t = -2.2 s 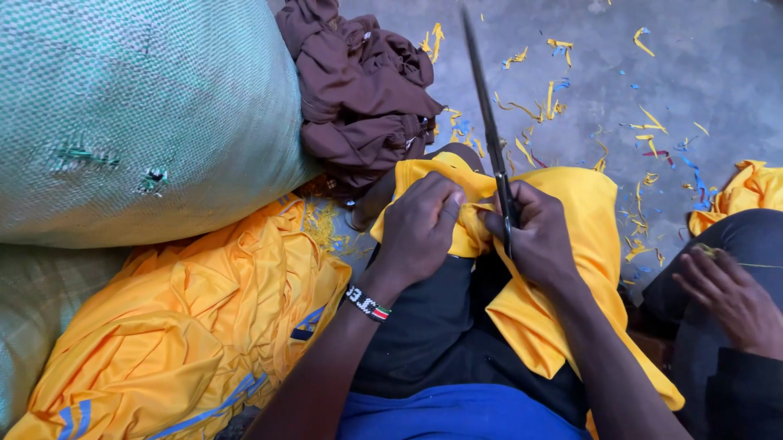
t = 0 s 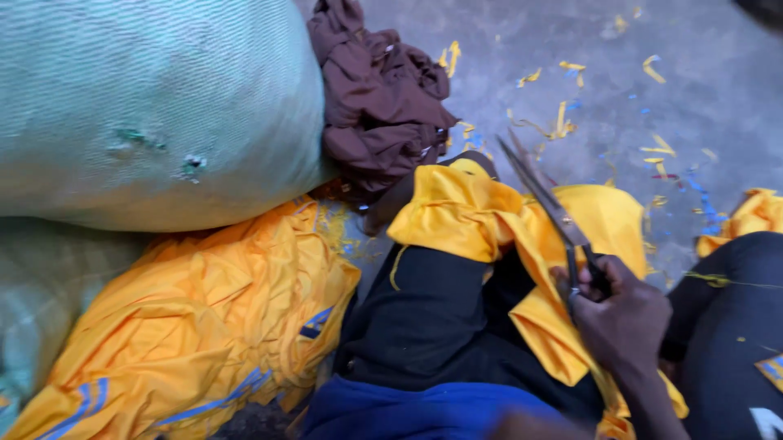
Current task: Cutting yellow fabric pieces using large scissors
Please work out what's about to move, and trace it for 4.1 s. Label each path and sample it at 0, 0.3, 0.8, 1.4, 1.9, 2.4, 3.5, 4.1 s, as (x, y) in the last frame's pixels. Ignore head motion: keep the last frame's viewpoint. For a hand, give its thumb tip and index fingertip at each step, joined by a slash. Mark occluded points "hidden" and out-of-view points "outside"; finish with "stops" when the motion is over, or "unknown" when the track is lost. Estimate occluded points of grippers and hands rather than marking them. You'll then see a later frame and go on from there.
large metal scissors: (565, 225) (566, 225) (573, 219) (568, 226) (527, 239) (558, 278) (543, 278) (551, 279)
yellow fabric garment: (538, 244) (538, 244) (545, 238) (532, 252) (522, 258) (523, 250) stops
right hand: (559, 275)/(582, 289) (564, 276)/(588, 292) (569, 276)/(593, 292) (565, 280)/(589, 294) (543, 296)/(575, 307) (596, 339)/(647, 345) (627, 348)/(634, 330) (593, 327)/(653, 340)

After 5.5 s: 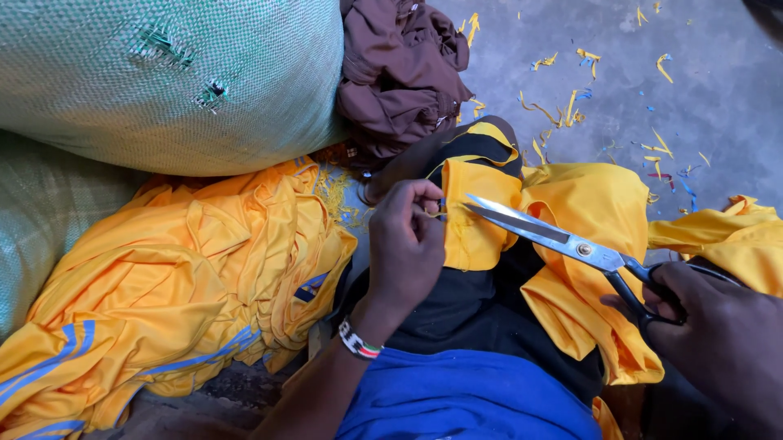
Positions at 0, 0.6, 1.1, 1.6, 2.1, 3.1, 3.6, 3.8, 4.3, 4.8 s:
large metal scissors: (582, 249) (592, 271) (593, 277) (583, 278) (565, 265) (564, 250) (585, 281) (576, 280) (566, 271) (579, 254)
left hand: (426, 214)/(440, 199) (451, 223)/(455, 232) (462, 225)/(461, 235) (459, 228)/(460, 235) (461, 233)/(466, 239) (445, 246)/(455, 224) (450, 225)/(454, 232) (451, 226)/(454, 233) (443, 223)/(447, 227) (321, 200)/(326, 197)
right hand: (609, 300)/(667, 309) (616, 325)/(676, 344) (637, 332)/(671, 338) (650, 343)/(665, 332) (633, 338)/(643, 311) (588, 301)/(634, 313) (609, 331)/(670, 350) (653, 348)/(658, 336) (635, 336)/(644, 330) (613, 310)/(634, 317)

